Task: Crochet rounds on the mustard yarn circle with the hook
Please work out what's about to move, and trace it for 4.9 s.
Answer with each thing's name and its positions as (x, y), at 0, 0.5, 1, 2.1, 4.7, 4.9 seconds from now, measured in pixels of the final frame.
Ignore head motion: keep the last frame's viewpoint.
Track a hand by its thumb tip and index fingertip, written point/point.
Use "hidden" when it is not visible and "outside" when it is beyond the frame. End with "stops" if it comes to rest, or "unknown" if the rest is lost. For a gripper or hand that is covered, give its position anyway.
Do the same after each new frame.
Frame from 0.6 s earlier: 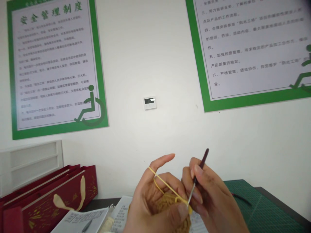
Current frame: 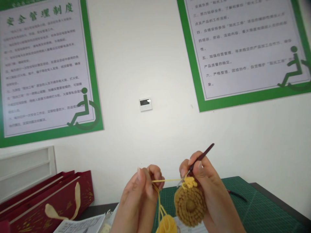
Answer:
crochet hook with dark maroon handle: (197, 162) (200, 163) (207, 162) (256, 193) (236, 175) (249, 182)
mustard crochet circle with yellow working yarn: (190, 204) (182, 192) (173, 191) (170, 201) (171, 201) (171, 196)
left hand: (145, 167)/(154, 192) (189, 188)/(160, 148) (190, 188)/(166, 153) (181, 184)/(166, 155) (182, 181)/(160, 154) (182, 179)/(156, 152)
right hand: (195, 159)/(191, 167) (199, 158)/(193, 166) (204, 159)/(197, 167) (214, 188)/(210, 188) (203, 168)/(206, 180) (201, 172)/(194, 173)

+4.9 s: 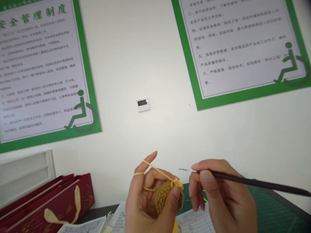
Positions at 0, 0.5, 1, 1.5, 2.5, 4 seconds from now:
crochet hook with dark maroon handle: (245, 181) (208, 194) (207, 190) (203, 192) (207, 189) (209, 182)
mustard crochet circle with yellow working yarn: (168, 198) (173, 198) (176, 201) (174, 196) (181, 204) (177, 206)
left hand: (179, 180)/(153, 153) (183, 186)/(134, 148) (130, 168)/(137, 201) (126, 169)/(143, 195) (164, 182)/(137, 148) (178, 179)/(143, 148)
right hand: (198, 172)/(191, 174) (178, 175)/(179, 184) (179, 168)/(181, 181) (176, 171)/(179, 181) (174, 174)/(179, 184) (183, 166)/(175, 171)

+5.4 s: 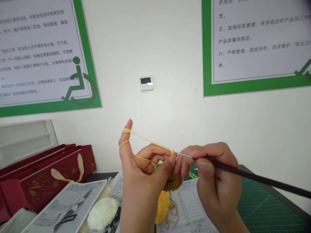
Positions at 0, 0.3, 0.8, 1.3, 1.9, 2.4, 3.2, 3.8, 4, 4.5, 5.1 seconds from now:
crochet hook with dark maroon handle: (241, 173) (238, 168) (240, 172) (238, 169) (209, 156) (211, 150) (219, 138) (234, 150) (236, 154) (240, 159) (237, 156)
mustard crochet circle with yellow working yarn: (172, 179) (173, 180) (173, 181) (174, 181) (175, 180) (182, 179) (193, 170) (192, 167) (192, 168) stops
left hand: (176, 152)/(130, 123) (176, 153)/(128, 123) (177, 154)/(125, 124) (178, 153)/(118, 122) (180, 153)/(124, 123) (180, 159)/(129, 123) (166, 140)/(161, 138) (197, 163)/(158, 126) (200, 167)/(162, 126) (195, 166)/(165, 128) (198, 165)/(165, 128)
right hand: (198, 157)/(193, 159) (201, 156)/(196, 159) (201, 160)/(196, 163) (197, 156)/(192, 160) (179, 156)/(181, 158) (192, 149)/(192, 151) (206, 134)/(204, 141) (204, 144)/(205, 145) (203, 146)/(203, 147) stops

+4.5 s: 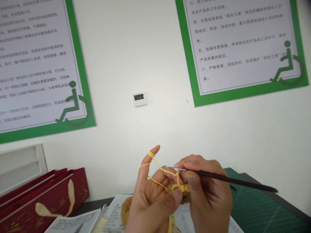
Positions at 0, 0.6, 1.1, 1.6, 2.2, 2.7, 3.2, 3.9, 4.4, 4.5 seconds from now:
crochet hook with dark maroon handle: (223, 179) (220, 175) (215, 172) (215, 171) (215, 172) (215, 173) (216, 175) stops
left hand: (184, 189)/(157, 147) (186, 188)/(157, 147) (183, 186)/(158, 149) (183, 187)/(157, 149) (183, 184)/(159, 149) (183, 181)/(159, 149) (181, 178)/(159, 149) (179, 179)/(158, 149) (176, 178)/(151, 148) (178, 178)/(147, 147)
right hand: (190, 169)/(187, 170) (190, 167)/(188, 169) (187, 167)/(185, 168) (186, 167)/(184, 168) (186, 167)/(184, 170) (184, 170)/(183, 170) (182, 170)/(183, 171) (183, 171)/(182, 173) (180, 175)/(180, 174) (182, 175)/(180, 175)

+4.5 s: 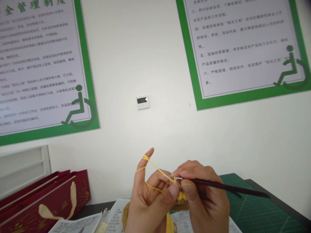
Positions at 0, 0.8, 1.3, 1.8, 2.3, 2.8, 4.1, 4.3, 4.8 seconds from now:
crochet hook with dark maroon handle: (217, 185) (211, 191) (227, 202) (209, 194) (197, 174) (204, 173) (197, 169) (196, 167) (213, 168)
mustard crochet circle with yellow working yarn: (179, 202) (177, 219) (180, 226) (175, 217) (170, 230) (173, 218) (177, 219) stops
left hand: (179, 184)/(149, 151) (179, 191)/(140, 152) (180, 207)/(168, 155) (174, 188)/(142, 151) (173, 211)/(175, 159) (176, 189)/(160, 156) (176, 184)/(155, 157) (176, 185)/(155, 158) (177, 188)/(159, 159)
right hand: (184, 181)/(182, 181) (183, 187)/(180, 189) (202, 203)/(196, 198) (177, 185)/(179, 193) (200, 166)/(194, 183) (186, 178)/(183, 179) (186, 171)/(181, 176) (190, 169)/(184, 174) (203, 177)/(195, 178)

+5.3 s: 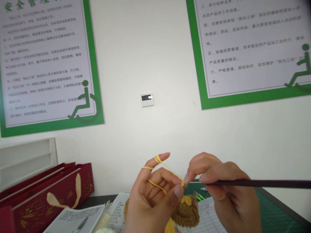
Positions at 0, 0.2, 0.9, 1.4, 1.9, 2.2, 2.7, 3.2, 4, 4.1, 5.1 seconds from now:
crochet hook with dark maroon handle: (250, 183) (247, 199) (240, 201) (194, 166) (215, 178) (215, 208) (227, 177) (240, 184) (229, 183) (223, 178) (231, 177)
mustard crochet circle with yellow working yarn: (185, 211) (185, 211) (177, 208) (177, 205) (178, 205) (184, 220) (179, 221) (182, 218) (182, 219) (180, 219) (180, 222)
left hand: (185, 182)/(167, 155) (185, 182)/(167, 155) (181, 174)/(153, 149) (181, 176)/(167, 158) (179, 174)/(161, 154) (187, 185)/(174, 159) (184, 191)/(171, 157) (182, 185)/(168, 155) (185, 190)/(171, 157) (185, 191)/(171, 157) (188, 196)/(174, 160)
right hand: (211, 185)/(202, 183) (206, 195)/(198, 187) (199, 183)/(193, 183) (188, 161)/(186, 174) (186, 175)/(181, 175) (190, 188)/(184, 190) (212, 179)/(203, 179) (216, 179)/(208, 180) (212, 183)/(205, 182) (214, 181)/(204, 183) (214, 177)/(206, 186)

